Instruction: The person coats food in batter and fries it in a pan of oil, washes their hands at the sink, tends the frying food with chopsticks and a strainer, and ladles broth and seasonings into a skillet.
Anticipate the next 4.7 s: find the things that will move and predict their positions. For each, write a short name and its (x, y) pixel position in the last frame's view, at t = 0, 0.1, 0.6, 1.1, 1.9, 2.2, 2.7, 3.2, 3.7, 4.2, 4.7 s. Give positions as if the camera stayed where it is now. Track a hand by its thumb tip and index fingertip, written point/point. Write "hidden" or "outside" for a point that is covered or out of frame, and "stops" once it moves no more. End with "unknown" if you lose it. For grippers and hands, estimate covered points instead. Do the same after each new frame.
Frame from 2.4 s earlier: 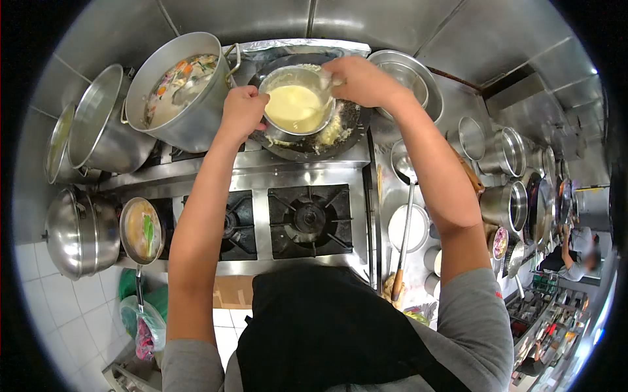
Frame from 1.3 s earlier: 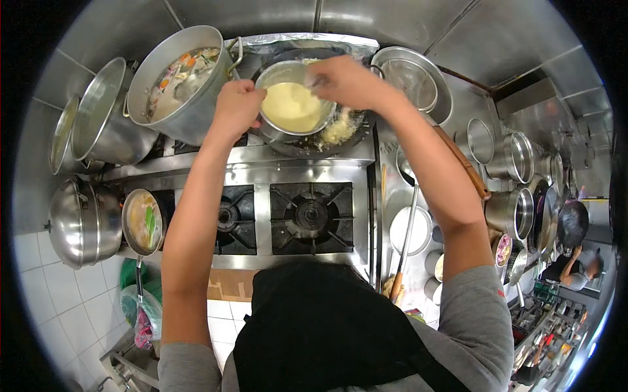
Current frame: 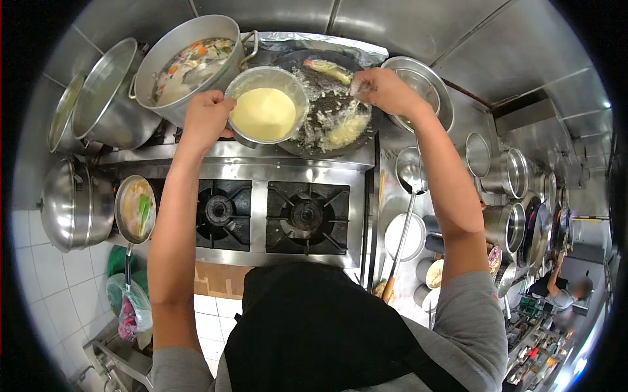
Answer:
small steel pot of yellow batter: (266, 107) (268, 106) (275, 94) (227, 114) (229, 115) (242, 96) (220, 111) (217, 111) (256, 72) (316, 30) (303, 21)
left hand: (234, 99)/(226, 113) (237, 98)/(229, 113) (248, 89)/(240, 101) (196, 113)/(193, 127) (199, 114)/(196, 128) (211, 96)/(208, 109) (191, 112)/(193, 122) (186, 112)/(187, 123) (226, 65)/(222, 76) (291, 15)/(287, 22) (284, 8)/(280, 14)
right hand: (361, 95)/(358, 89) (359, 94)/(357, 87) (279, 118)/(269, 107) (280, 75)/(275, 65) (263, 70)/(257, 62) (250, 117)/(242, 107) (279, 79)/(275, 70) (274, 70)/(271, 64) (267, 91)/(260, 81) (315, 46)/(310, 41) (355, 23)/(351, 21)

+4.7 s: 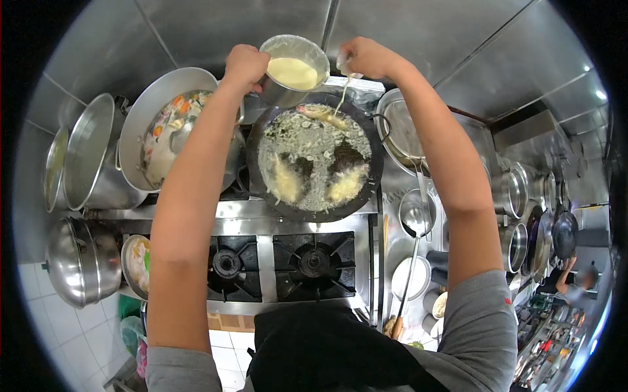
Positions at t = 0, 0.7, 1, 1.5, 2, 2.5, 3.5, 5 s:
small steel pot of yellow batter: (291, 70) (283, 66) (294, 68) (302, 72) (281, 61) (283, 62) (286, 63) (296, 66)
left hand: (268, 56)/(264, 63) (256, 52)/(252, 59) (266, 57)/(266, 60) (276, 58)/(273, 66) (251, 50)/(250, 55) (254, 52)/(252, 58) (257, 52)/(258, 58) (265, 53)/(266, 59)
right hand: (349, 68)/(344, 63) (342, 68)/(340, 63) (328, 52)/(324, 48) (322, 70)/(313, 63) (339, 68)/(332, 62) (347, 68)/(342, 66) (348, 58)/(333, 50) (337, 58)/(324, 47)

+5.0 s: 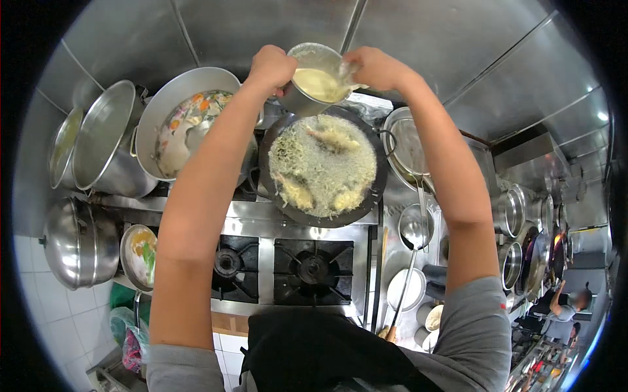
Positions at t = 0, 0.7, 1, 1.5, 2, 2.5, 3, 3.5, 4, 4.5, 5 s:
small steel pot of yellow batter: (316, 78) (300, 69) (306, 72) (329, 105) (296, 162) (272, 186) (293, 185) (317, 176) (300, 175) (272, 178) (276, 179)
left hand: (289, 63)/(288, 69) (274, 52)/(268, 63) (278, 56)/(275, 64) (298, 86)/(293, 95) (263, 148)/(260, 159) (236, 177)/(235, 188) (259, 173)/(255, 185) (289, 161)/(283, 173) (274, 162)/(272, 171) (237, 169)/(235, 181) (241, 169)/(240, 180)
right hand: (354, 74)/(342, 63) (361, 81)/(355, 76) (372, 79)/(367, 75) (320, 123)/(315, 116) (380, 163)/(374, 150) (379, 171)/(376, 161) (379, 166)/(374, 154) (333, 173)/(328, 164) (367, 170)/(351, 157) (384, 161)/(370, 149) (390, 154)/(377, 142)

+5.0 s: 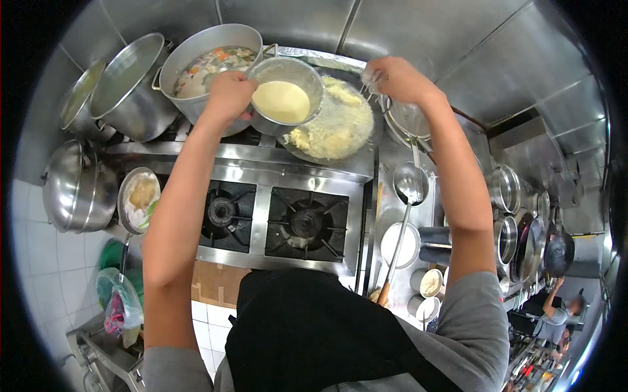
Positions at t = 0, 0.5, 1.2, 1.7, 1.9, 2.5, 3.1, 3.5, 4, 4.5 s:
small steel pot of yellow batter: (284, 94) (295, 93) (251, 96) (229, 98) (230, 99) (267, 84) (254, 79) (248, 78) (248, 77) (272, 77)
left hand: (256, 82)/(253, 92) (267, 78)/(264, 90) (221, 87)/(222, 95) (197, 92)/(193, 105) (199, 93)/(196, 105) (239, 72)/(237, 81) (225, 69)/(226, 76) (216, 69)/(217, 76) (218, 68)/(217, 75) (245, 62)/(244, 71)
right hand: (381, 84)/(370, 76) (296, 111)/(286, 103) (312, 80)/(308, 70) (309, 75)/(304, 70) (313, 76)/(309, 71) (271, 95)/(266, 85) (325, 74)/(321, 66) (320, 72)/(315, 66) (321, 72)/(317, 67) (278, 100)/(274, 91)

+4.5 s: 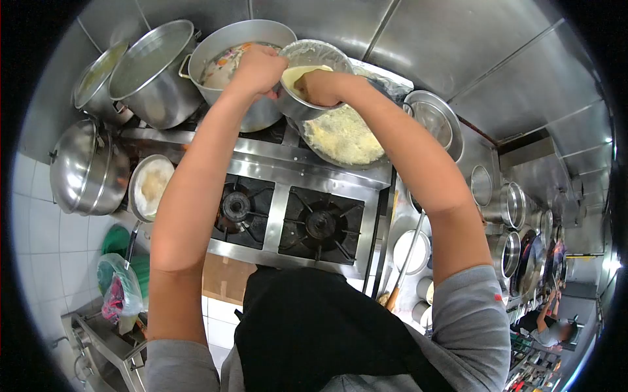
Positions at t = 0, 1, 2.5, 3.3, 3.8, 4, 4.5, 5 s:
small steel pot of yellow batter: (313, 78) (337, 64) (339, 72) (375, 210) (467, 312) (481, 305) (464, 275) (468, 295)
left hand: (288, 61)/(285, 69) (312, 44)/(308, 53) (314, 59)/(311, 66) (361, 186)/(355, 191) (471, 295)/(467, 296) (483, 292)/(482, 292) (470, 266)/(466, 264) (488, 289)/(490, 284)
right hand: (313, 102)/(309, 92) (335, 82)/(328, 71) (409, 33)/(409, 29) (374, 222)/(384, 210) (451, 385)/(453, 380) outside outside (261, 387)/(260, 385)

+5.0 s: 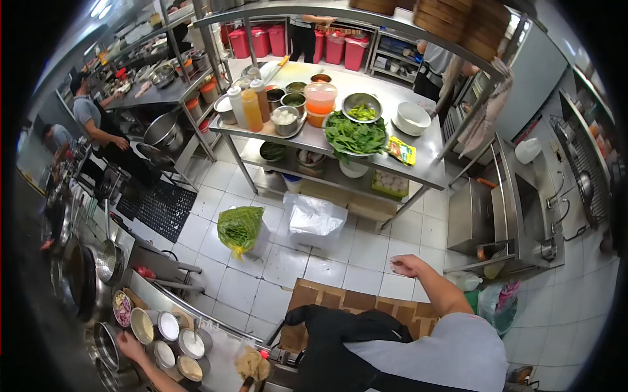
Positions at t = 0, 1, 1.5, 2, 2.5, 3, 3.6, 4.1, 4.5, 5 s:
left hand: (124, 332)/(123, 333) (578, 277)/(581, 269) (537, 198)/(542, 196) (448, 261)/(442, 260) (411, 279)/(403, 279) (442, 261)/(436, 261) (443, 264)/(438, 265) (425, 307)/(419, 307) (413, 337)/(411, 337) (395, 365)/(394, 362)
right hand: (392, 259)/(392, 261) (541, 227)/(540, 227) (551, 230)/(554, 233) (546, 205)/(544, 204) (549, 197)/(548, 200) (546, 203)/(544, 203) (536, 225)/(534, 225) (475, 216)/(474, 214) (450, 235)/(450, 230) (344, 298)/(336, 292)

